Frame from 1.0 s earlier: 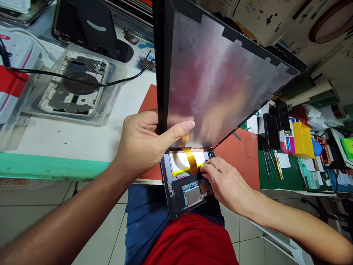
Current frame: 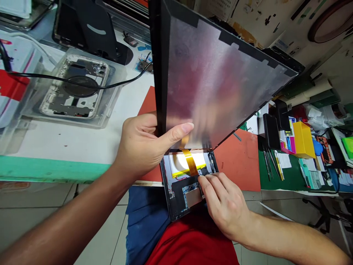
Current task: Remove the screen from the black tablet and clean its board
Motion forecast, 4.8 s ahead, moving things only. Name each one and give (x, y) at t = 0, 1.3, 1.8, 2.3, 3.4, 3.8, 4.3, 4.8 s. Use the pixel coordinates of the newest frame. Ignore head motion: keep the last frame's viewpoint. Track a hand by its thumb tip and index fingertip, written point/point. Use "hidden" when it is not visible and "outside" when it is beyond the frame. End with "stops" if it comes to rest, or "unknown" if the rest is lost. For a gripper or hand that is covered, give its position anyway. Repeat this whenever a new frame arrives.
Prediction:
tablet screen panel with silver back and orange ribbon cable: (216, 79) hidden (189, 88) hidden (198, 125) (185, 133) stops
black tablet body with exposed board: (189, 183) (182, 181) (182, 182) (183, 185) (193, 183) stops
right hand: (207, 186)/(198, 177) (178, 196)/(176, 194) (181, 200)/(177, 196) (215, 189)/(209, 181) (219, 121)/(213, 121) (203, 126)/(201, 128) (205, 124)/(205, 131) (209, 125)/(202, 129)

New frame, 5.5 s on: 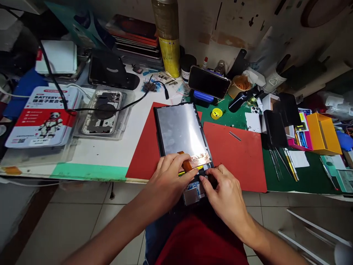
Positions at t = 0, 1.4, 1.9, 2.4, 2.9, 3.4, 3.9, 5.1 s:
left hand: (185, 175)/(197, 172) (187, 164)/(196, 167) (188, 165)/(195, 168) (188, 165)/(200, 166) (188, 164)/(200, 166) (188, 165)/(197, 167) (188, 165)/(197, 166) (188, 182)/(179, 198)
right hand: (204, 176)/(204, 174) (193, 197)/(184, 186) (194, 198)/(186, 190) (190, 190)/(181, 185) (193, 198)/(183, 189) (188, 192)/(180, 188) (189, 196)/(181, 194) (187, 211)/(183, 194)

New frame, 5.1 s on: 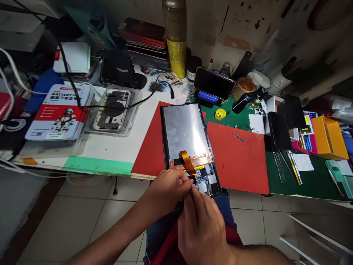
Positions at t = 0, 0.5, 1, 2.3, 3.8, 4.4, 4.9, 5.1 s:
left hand: (191, 180)/(182, 194) (186, 179)/(181, 193) (184, 177)/(177, 187) (180, 178)/(174, 188) (178, 181)/(169, 191) (174, 183)/(168, 193) (173, 179)/(168, 184) (173, 178)/(175, 182)
right hand: (189, 207)/(185, 191) (204, 175)/(204, 180) (201, 176)/(201, 180) stops

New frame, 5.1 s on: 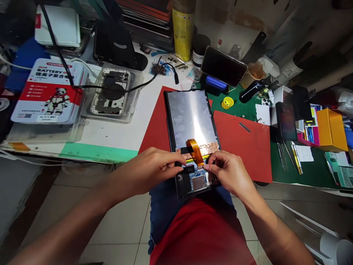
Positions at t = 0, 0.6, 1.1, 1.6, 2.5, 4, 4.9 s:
left hand: (181, 166)/(182, 170) (179, 168)/(181, 166) (190, 168)/(188, 155) (174, 168)/(176, 172) (173, 174)/(175, 173) (184, 180)/(195, 175) (183, 182)/(194, 174)
right hand: (206, 165)/(209, 168) (192, 171)/(185, 162) (193, 176)/(186, 172) (198, 185)/(193, 174) (220, 184)/(215, 173) (207, 169)/(199, 168) (207, 166)/(201, 170)

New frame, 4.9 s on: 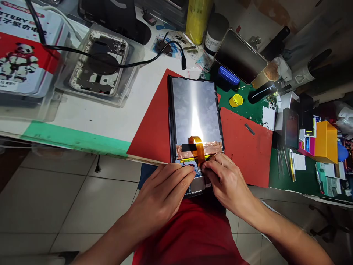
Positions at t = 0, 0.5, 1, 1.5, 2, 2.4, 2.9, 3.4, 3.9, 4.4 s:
right hand: (209, 167)/(202, 171) (215, 176)/(209, 173) (205, 170)/(197, 169) (205, 169)/(198, 172) (208, 170)/(199, 174) (217, 184)/(201, 173) (211, 164)/(206, 158) (207, 154)/(203, 155) (215, 167)/(210, 163) (211, 166)/(208, 168)

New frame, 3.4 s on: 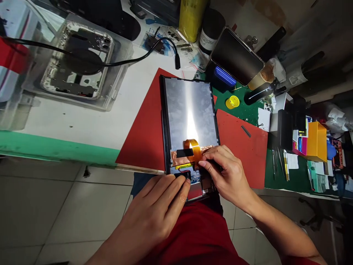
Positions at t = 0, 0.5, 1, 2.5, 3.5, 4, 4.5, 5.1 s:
tablet screen panel with silver back and orange ribbon cable: (191, 119) (191, 119) (191, 119) (191, 119) (192, 123) (191, 123) (192, 122) (205, 162)
black tablet body with exposed board: (195, 183) (195, 183) (195, 183) (195, 183) (195, 183) (195, 183) (195, 183) (193, 150)
left hand: (177, 193)/(190, 185) (174, 189)/(191, 181) (172, 188)/(187, 181) (148, 167)/(151, 153) (171, 148)/(165, 123) (171, 145)/(161, 119) (171, 144)/(162, 120) (203, 155)/(192, 126)
right hand: (204, 160)/(200, 162) (212, 173)/(207, 170) (208, 171)/(206, 174) (253, 163)/(242, 156) (223, 118)/(225, 114) unknown

